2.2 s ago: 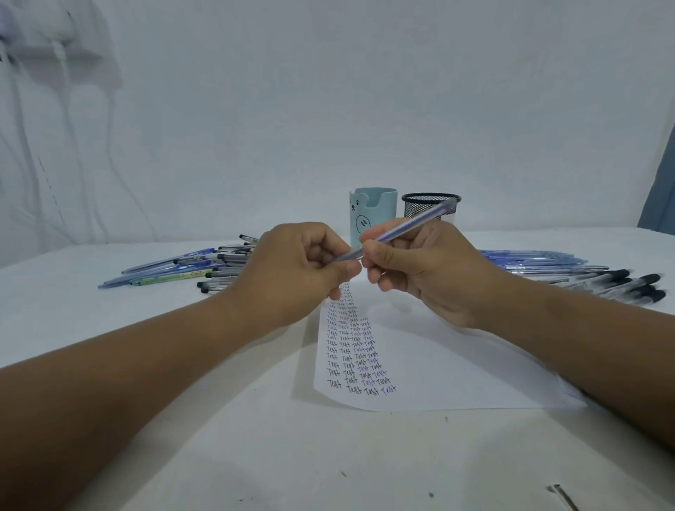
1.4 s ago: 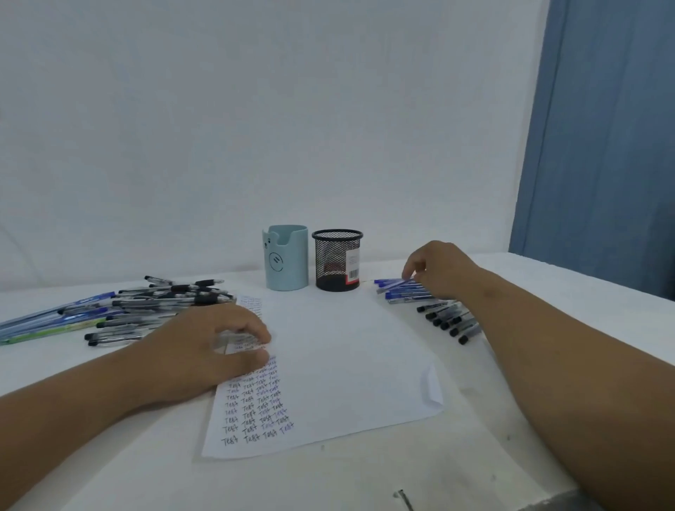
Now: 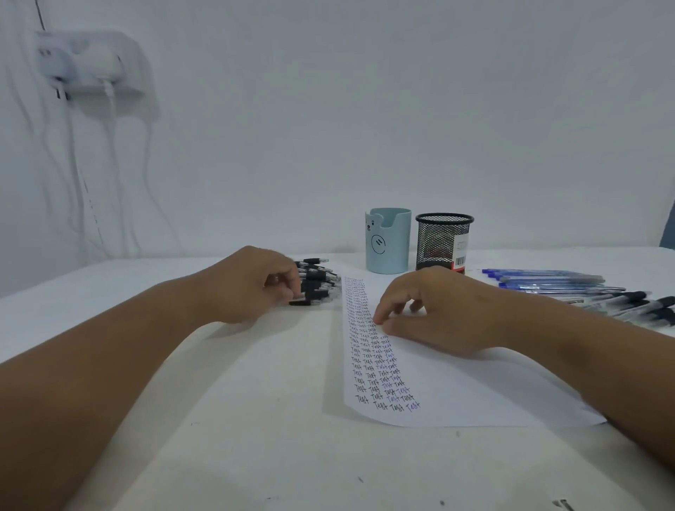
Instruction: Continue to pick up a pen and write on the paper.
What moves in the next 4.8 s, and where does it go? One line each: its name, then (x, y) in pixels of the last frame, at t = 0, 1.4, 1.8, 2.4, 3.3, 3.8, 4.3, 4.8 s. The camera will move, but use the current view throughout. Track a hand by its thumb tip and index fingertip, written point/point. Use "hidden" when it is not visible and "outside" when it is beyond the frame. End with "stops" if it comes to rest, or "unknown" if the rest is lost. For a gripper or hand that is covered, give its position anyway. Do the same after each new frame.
clear pen with black grip: (295, 295) (380, 252) (404, 254) (427, 271) (420, 274) stops
left hand: (285, 292)/(294, 298) (361, 278)/(353, 275) (360, 286)/(365, 277) (367, 340)/(362, 316) (364, 338)/(361, 316) stops
right hand: (379, 323)/(373, 326) (426, 209)/(382, 241) (382, 267)/(374, 266) (362, 285)/(389, 304) (376, 313)/(402, 311) (378, 312)/(405, 308) (378, 311)/(407, 308) (382, 310)/(409, 304)

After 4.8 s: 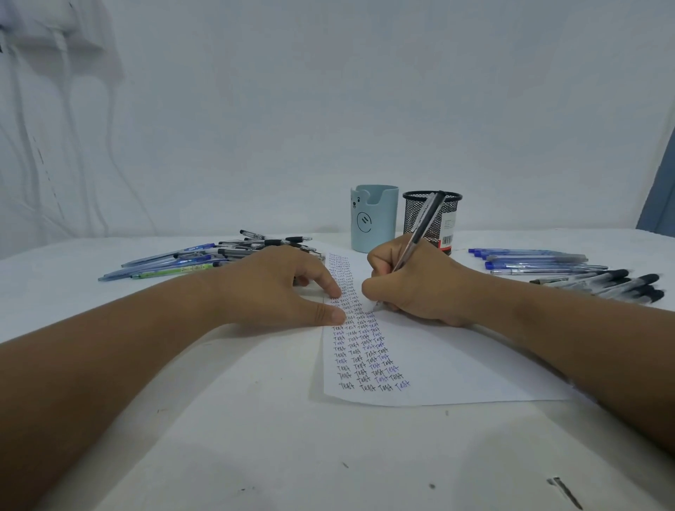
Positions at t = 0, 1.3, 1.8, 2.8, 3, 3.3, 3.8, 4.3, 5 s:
clear pen with black grip: (409, 247) (414, 239) (580, 276) hidden hidden hidden hidden hidden hidden
blue ballpoint pen: hidden hidden hidden hidden hidden (177, 265) (182, 262) (207, 212) (350, 208)
left hand: (346, 317)/(344, 295) (356, 274)/(323, 297) (347, 269)/(348, 287) (168, 251)/(192, 243) (167, 256)/(183, 253) (163, 260)/(175, 247) (174, 265)/(190, 247) (182, 166)/(207, 190) (285, 192)/(324, 211)
right hand: (368, 288)/(396, 281) (420, 243)/(406, 236) (584, 268)/(551, 270) (321, 300)/(316, 298) (319, 301)/(315, 303) (320, 301)/(316, 301) (319, 302)/(315, 302) (325, 300)/(317, 291) (379, 255)/(387, 266)

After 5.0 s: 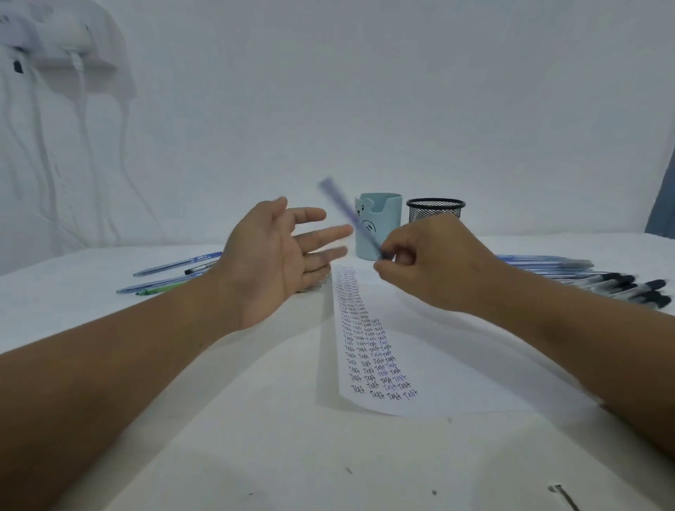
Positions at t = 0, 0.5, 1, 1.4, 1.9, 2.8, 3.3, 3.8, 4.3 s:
blue ballpoint pen: (353, 218) (415, 254) (412, 255) (412, 256) (413, 254) (412, 253) (435, 203) (383, 254) (512, 244)
left hand: (290, 203)/(328, 221) (363, 323)/(362, 311) (359, 322)/(362, 310) (360, 323)/(362, 310) (360, 323)/(362, 311) (360, 323)/(363, 312) (360, 323)/(361, 310) (358, 319)/(362, 312) (366, 322)/(362, 308)
right hand: (382, 263)/(390, 274) (375, 297)/(389, 295) (368, 300)/(384, 305) (368, 300)/(385, 305) (371, 299)/(389, 303) (371, 294)/(392, 298) (401, 199)/(420, 236) (389, 257)/(407, 277) (534, 239)/(508, 235)

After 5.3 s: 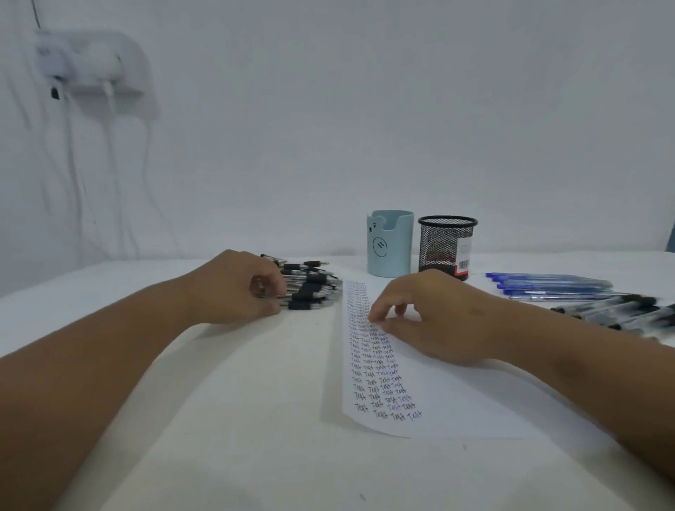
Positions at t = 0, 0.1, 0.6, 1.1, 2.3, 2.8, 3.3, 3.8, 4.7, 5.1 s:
clear pen with black grip: (287, 297) (287, 298) (295, 243) (368, 240) (417, 271) (417, 275) (419, 274) (421, 272) (424, 272) (429, 230)
left hand: (277, 310)/(285, 297) (277, 308)/(286, 296) (295, 232)/(295, 222) (321, 245)/(317, 244) (360, 343)/(357, 323) stops
right hand: (377, 323)/(368, 323) (380, 321)/(371, 322) (370, 310)/(355, 279) (404, 248)/(398, 238) (379, 289)/(381, 300) (378, 315)/(392, 318) (378, 314)/(392, 319) (381, 311)/(397, 316) (381, 304)/(400, 311) (404, 230)/(415, 248)

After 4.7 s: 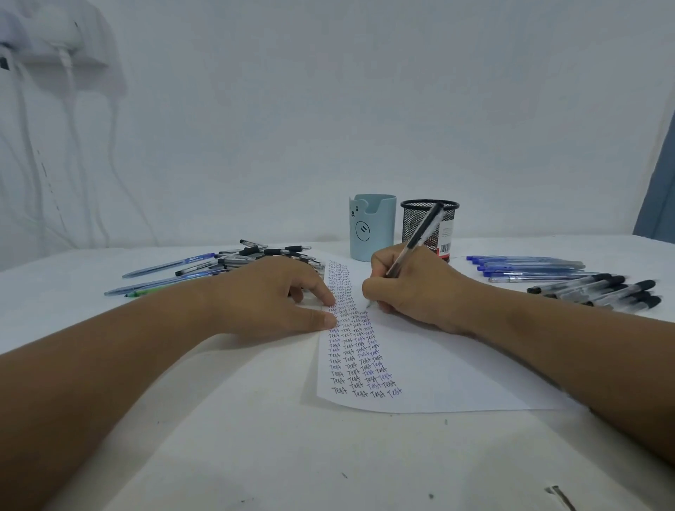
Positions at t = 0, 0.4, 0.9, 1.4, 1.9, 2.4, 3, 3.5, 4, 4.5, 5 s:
clear pen with black grip: (407, 253) (412, 210) (392, 241) (574, 282) (572, 283) hidden hidden hidden hidden hidden hidden
blue ballpoint pen: (169, 266) (169, 266) (169, 266) (169, 266) (169, 266) (169, 266) (169, 266) (182, 262) (164, 269) (183, 212) (371, 232)
left hand: (339, 322)/(339, 307) (342, 321)/(340, 307) (337, 300)/(340, 296) (342, 303)/(349, 284) (342, 304)/(345, 290) (333, 291)/(340, 284) (175, 259)/(197, 249) (175, 263)/(176, 273) (137, 277)/(145, 287) (159, 215)/(174, 214) (330, 269)/(334, 262)
right hand: (364, 287)/(383, 292) (386, 210)/(397, 230) (397, 243)/(393, 249) (569, 275)/(545, 274) (579, 264)/(542, 270) (459, 250)/(445, 259) (345, 304)/(338, 305) (342, 304)/(337, 307) (342, 303)/(337, 306) (342, 304)/(338, 306) (403, 203)/(364, 220)

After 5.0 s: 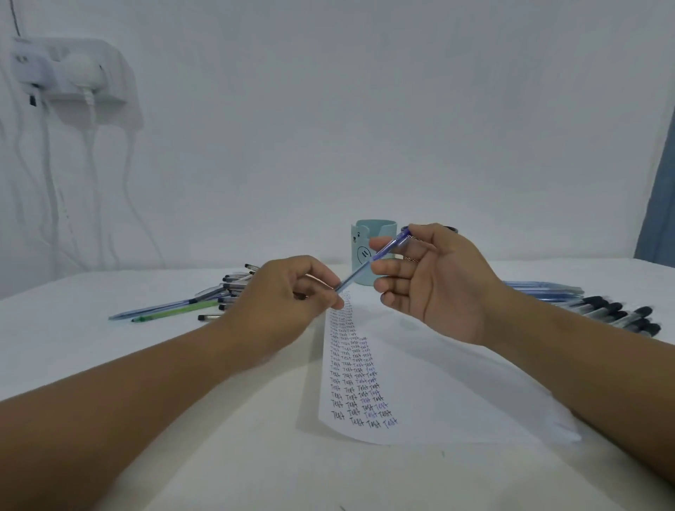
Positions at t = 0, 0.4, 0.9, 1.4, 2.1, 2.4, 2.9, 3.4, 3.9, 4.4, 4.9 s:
blue ballpoint pen: (369, 263) (384, 268) (403, 279) (398, 284) (400, 282) (401, 282) (402, 281) (427, 251) (395, 254) (394, 264) (405, 271)
left hand: (331, 295)/(335, 289) (351, 302)/(348, 287) (342, 346)/(339, 329) (342, 344)/(341, 328) (342, 344)/(340, 327) (340, 344)/(340, 328) (341, 343)/(340, 327) (341, 344)/(339, 328) (341, 343)/(340, 329) (343, 345)/(340, 330) (340, 334)/(339, 329)
right hand: (401, 233)/(364, 249) (353, 280)/(370, 272) (366, 310)/(370, 310) (362, 320)/(374, 326) (363, 316)/(376, 325) (364, 316)/(376, 324) (366, 314)/(382, 322) (390, 231)/(398, 282) (398, 256)/(390, 261) (402, 269)/(380, 279) (414, 272)/(408, 279)

